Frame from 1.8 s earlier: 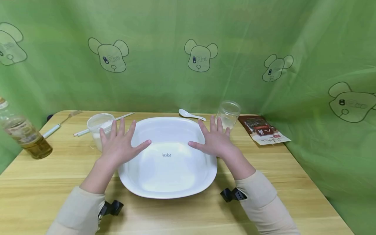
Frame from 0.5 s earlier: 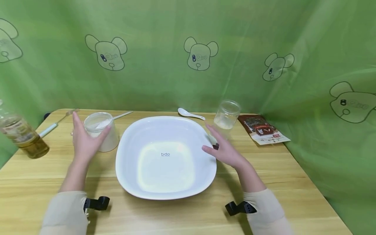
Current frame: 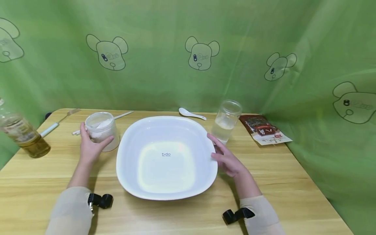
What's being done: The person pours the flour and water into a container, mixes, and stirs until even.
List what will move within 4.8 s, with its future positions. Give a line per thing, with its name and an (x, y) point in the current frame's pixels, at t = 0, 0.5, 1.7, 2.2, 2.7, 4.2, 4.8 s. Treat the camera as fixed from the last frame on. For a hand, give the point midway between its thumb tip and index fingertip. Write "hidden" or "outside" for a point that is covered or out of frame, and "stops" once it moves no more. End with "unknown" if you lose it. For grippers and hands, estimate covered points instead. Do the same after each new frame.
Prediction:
plastic jar of white flour: (102, 131) (103, 131) (110, 119) (120, 114) (130, 112) (146, 121) (148, 124)
left hand: (109, 128) (113, 130) (120, 120) (129, 116) (137, 115) (152, 121) (154, 123)

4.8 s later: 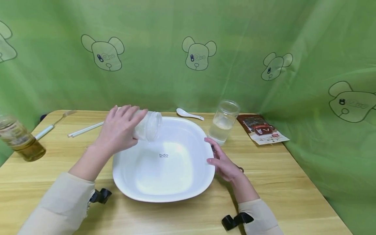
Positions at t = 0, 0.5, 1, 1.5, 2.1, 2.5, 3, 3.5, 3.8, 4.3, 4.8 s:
plastic jar of white flour: (145, 125) (144, 126) (145, 126) (145, 126) (145, 127) (146, 127) (145, 127) (143, 124) (134, 116) (105, 112) (93, 120)
left hand: (151, 124) (153, 126) (154, 125) (154, 125) (154, 125) (155, 126) (155, 127) (149, 124) (142, 119) (116, 109) (105, 119)

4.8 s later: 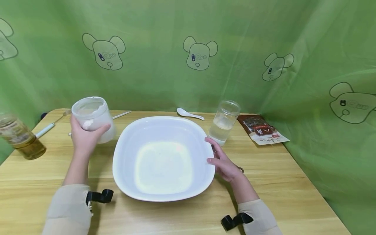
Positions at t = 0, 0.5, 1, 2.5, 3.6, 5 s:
plastic jar of white flour: (94, 119) (98, 130) (100, 129) stops
left hand: (105, 118) (109, 127) (111, 127) (128, 140) (132, 146) (132, 147)
right hand: (215, 147) (215, 147) (215, 147) (216, 147) (237, 131) (231, 123)

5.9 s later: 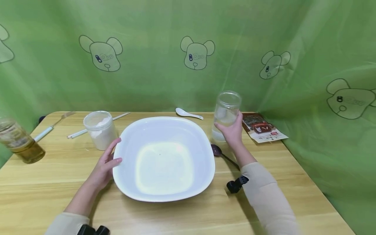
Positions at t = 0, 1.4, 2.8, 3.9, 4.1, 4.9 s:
clear glass water jar: (226, 116) (219, 122) (207, 135) (206, 136) (205, 136) (202, 136)
right hand: (233, 116) (231, 127) (223, 136) (221, 137) (220, 137) (217, 136)

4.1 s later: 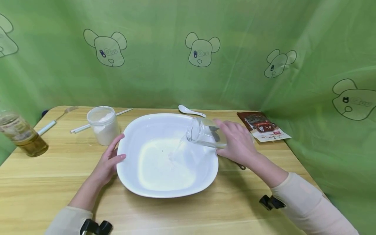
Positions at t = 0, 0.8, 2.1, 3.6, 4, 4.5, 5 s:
clear glass water jar: (209, 134) (206, 134) (201, 132) (201, 132) (202, 131) (205, 125) (226, 118)
right hand: (224, 135) (221, 134) (217, 132) (218, 132) (218, 131) (220, 128) (234, 117)

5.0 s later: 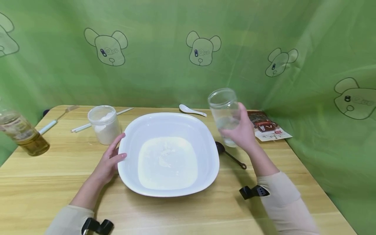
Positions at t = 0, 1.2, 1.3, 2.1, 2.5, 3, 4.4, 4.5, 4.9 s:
dark brown long-handled spoon: (230, 155) (230, 155) (230, 155) (230, 155) (230, 155) (231, 156) (235, 152) (238, 152) (250, 147)
right hand: (235, 117) (239, 118) (239, 119) (254, 136) (252, 149) (246, 158) (257, 155) (262, 155) (276, 150)

